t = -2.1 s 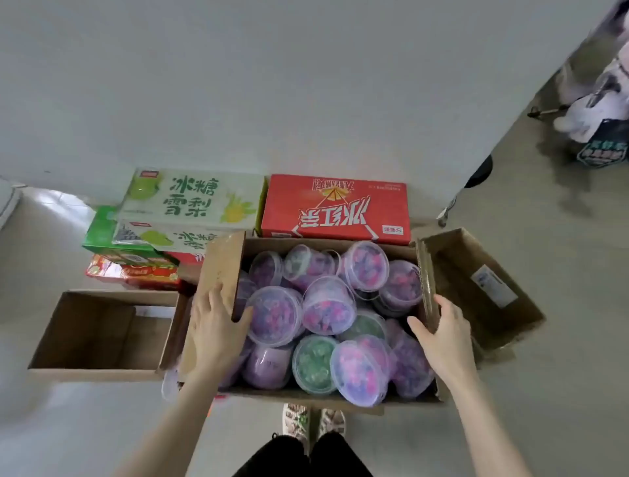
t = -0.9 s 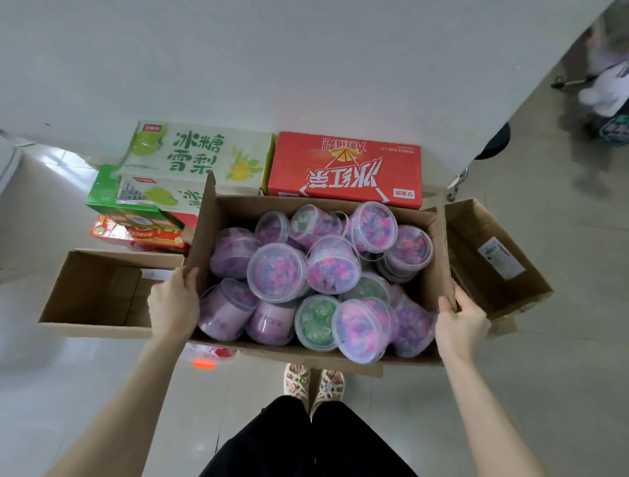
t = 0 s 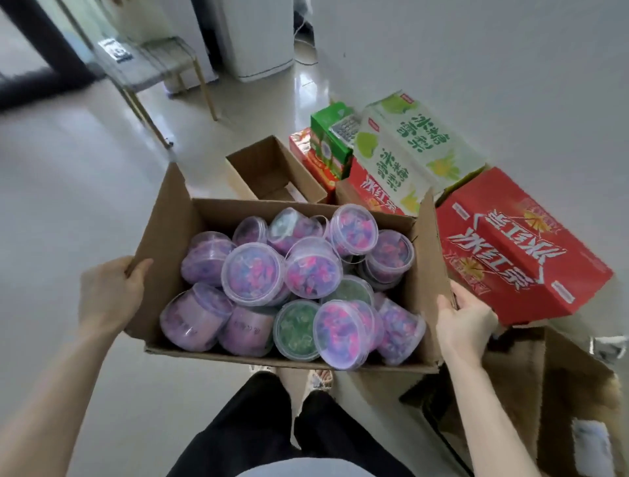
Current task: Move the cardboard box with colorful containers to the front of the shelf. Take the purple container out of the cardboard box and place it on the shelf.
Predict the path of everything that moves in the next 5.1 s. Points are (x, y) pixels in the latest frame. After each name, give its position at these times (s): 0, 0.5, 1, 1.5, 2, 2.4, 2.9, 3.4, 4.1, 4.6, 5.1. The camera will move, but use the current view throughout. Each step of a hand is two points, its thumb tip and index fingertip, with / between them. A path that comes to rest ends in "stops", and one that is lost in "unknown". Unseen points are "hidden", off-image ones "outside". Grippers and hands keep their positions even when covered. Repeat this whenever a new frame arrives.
open cardboard box of containers: (295, 283) (84, 325) outside outside outside outside outside outside outside outside outside
left hand: (149, 258)/(139, 281) outside outside outside outside outside outside unknown
right hand: (444, 296)/(450, 280) (213, 247)/(218, 227) outside outside outside outside outside outside outside outside outside

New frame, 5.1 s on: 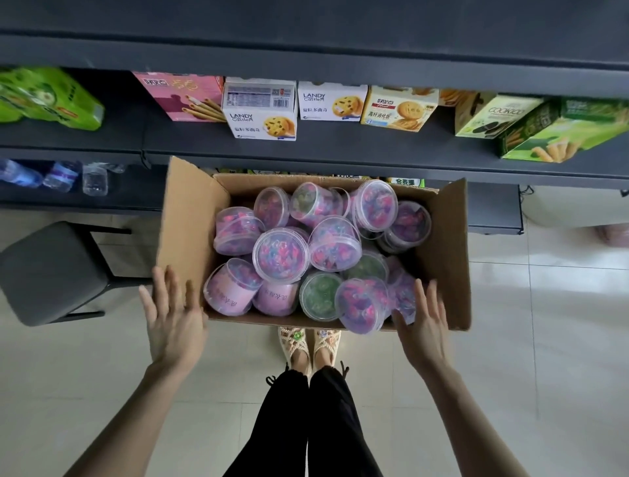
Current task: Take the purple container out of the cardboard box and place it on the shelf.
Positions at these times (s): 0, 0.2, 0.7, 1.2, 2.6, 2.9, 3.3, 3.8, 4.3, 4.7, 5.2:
purple lidded container: (281, 256) (281, 256) (285, 252) (267, 250) hidden hidden hidden hidden hidden hidden hidden
left hand: (193, 319)/(184, 292) (216, 293)/(189, 283) (302, 279)/(276, 223) (293, 272)/(240, 222) unknown
right hand: (398, 310)/(418, 280) (407, 293)/(438, 283) (332, 247)/(341, 220) (343, 248)/(354, 239) unknown

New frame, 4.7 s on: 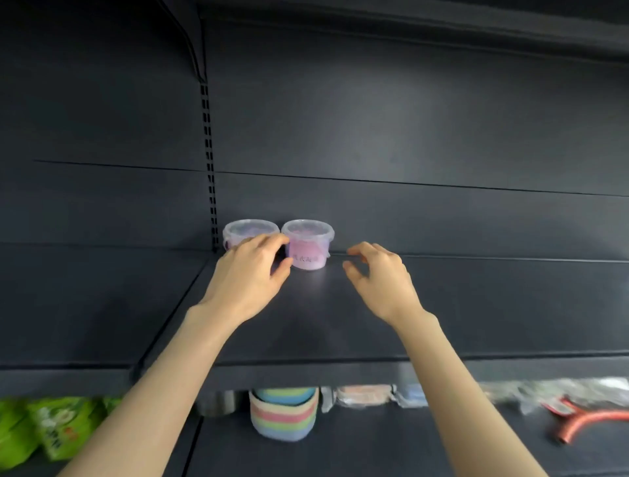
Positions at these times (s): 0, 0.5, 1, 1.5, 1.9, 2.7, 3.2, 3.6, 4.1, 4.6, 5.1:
left hand: (289, 252)/(286, 237) outside outside outside outside outside outside outside outside outside outside/(501, 456)
right hand: (348, 259)/(348, 250) outside outside outside outside outside outside outside outside outside outside/(618, 426)

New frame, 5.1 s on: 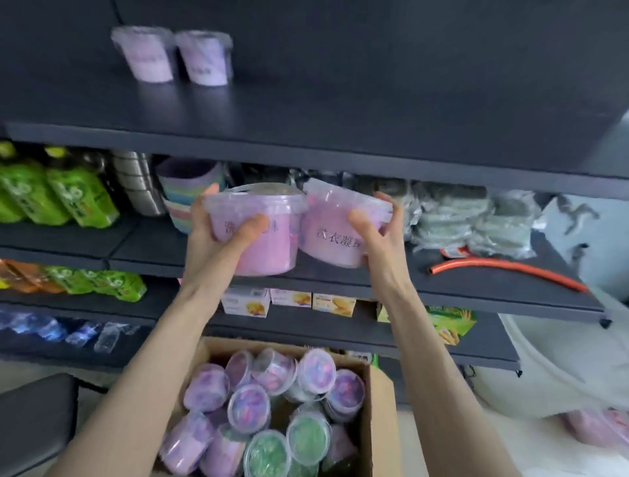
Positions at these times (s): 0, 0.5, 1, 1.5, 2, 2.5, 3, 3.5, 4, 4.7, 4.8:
purple lidded container: (258, 230) (235, 80) (259, 76) (268, 67) (265, 65) (265, 61) (261, 66) stops
purple lidded container: (342, 223) (308, 86) (317, 77) (322, 67) (327, 68) (319, 66) stops
purple lidded container: (187, 443) (187, 443) (187, 443) (187, 443) (187, 443) (187, 443) (187, 443) (187, 443) (189, 429) (193, 442) (189, 439)
left hand: (265, 220)/(222, 181) (239, 71)/(200, 31) (265, 75)/(237, 36) (270, 72)/(261, 43) (264, 79)/(258, 39) (260, 79)/(257, 32) (207, 111)/(214, 115) (178, 366)/(184, 359) (176, 422)/(175, 408) (206, 420)/(194, 403) (201, 411)/(186, 402)
right hand: (349, 218)/(368, 194) (286, 61)/(338, 45) (314, 71)/(326, 41) (314, 70)/(320, 43) (317, 72)/(325, 39) (316, 80)/(322, 39) (262, 118)/(268, 122) (231, 354)/(235, 345) (211, 417)/(221, 410) (222, 419)/(237, 426) (224, 415)/(237, 422)

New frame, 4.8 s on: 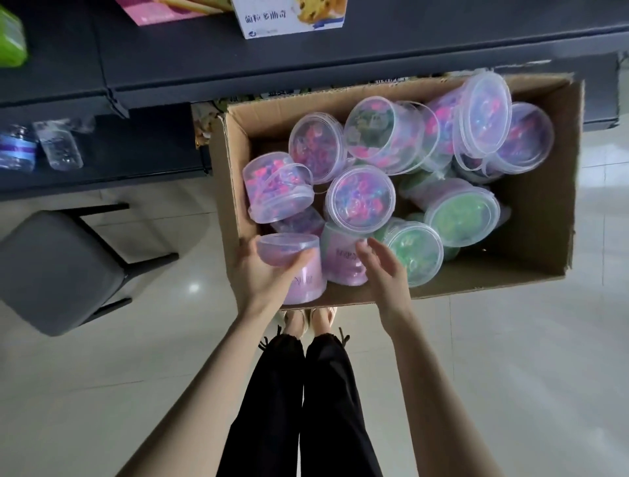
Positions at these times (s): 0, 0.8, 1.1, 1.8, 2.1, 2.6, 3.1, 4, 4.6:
purple lidded container: (293, 268) (370, 202) (434, 183) (481, 224) outside hidden hidden hidden hidden
purple lidded container: (386, 134) (386, 134) (386, 134) (387, 147) (530, 284) hidden hidden hidden hidden
left hand: (311, 248)/(272, 236) (360, 197)/(345, 202) (377, 145)/(354, 136) (400, 153)/(345, 153) (611, 371)/(466, 267) unknown
right hand: (353, 245)/(360, 237) (381, 185)/(375, 195) (442, 159)/(445, 182) (505, 218)/(495, 218) outside/(613, 305) unknown

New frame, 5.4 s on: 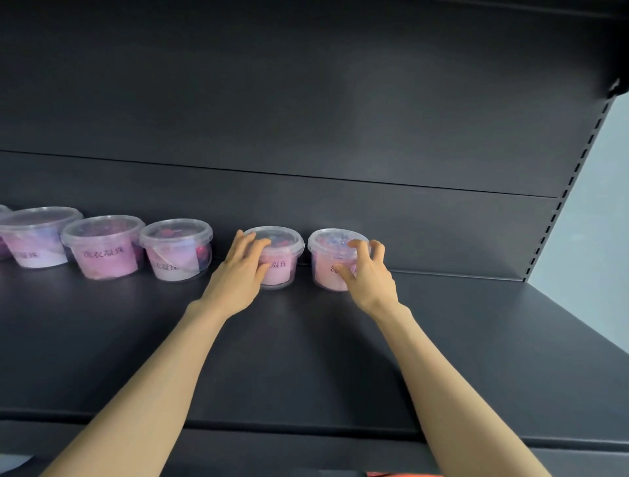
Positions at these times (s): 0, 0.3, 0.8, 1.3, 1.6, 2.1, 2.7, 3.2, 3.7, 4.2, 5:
left hand: (263, 261)/(265, 236) (253, 275)/(258, 254) outside unknown
right hand: (337, 265)/(349, 245) (349, 273)/(354, 258) outside unknown

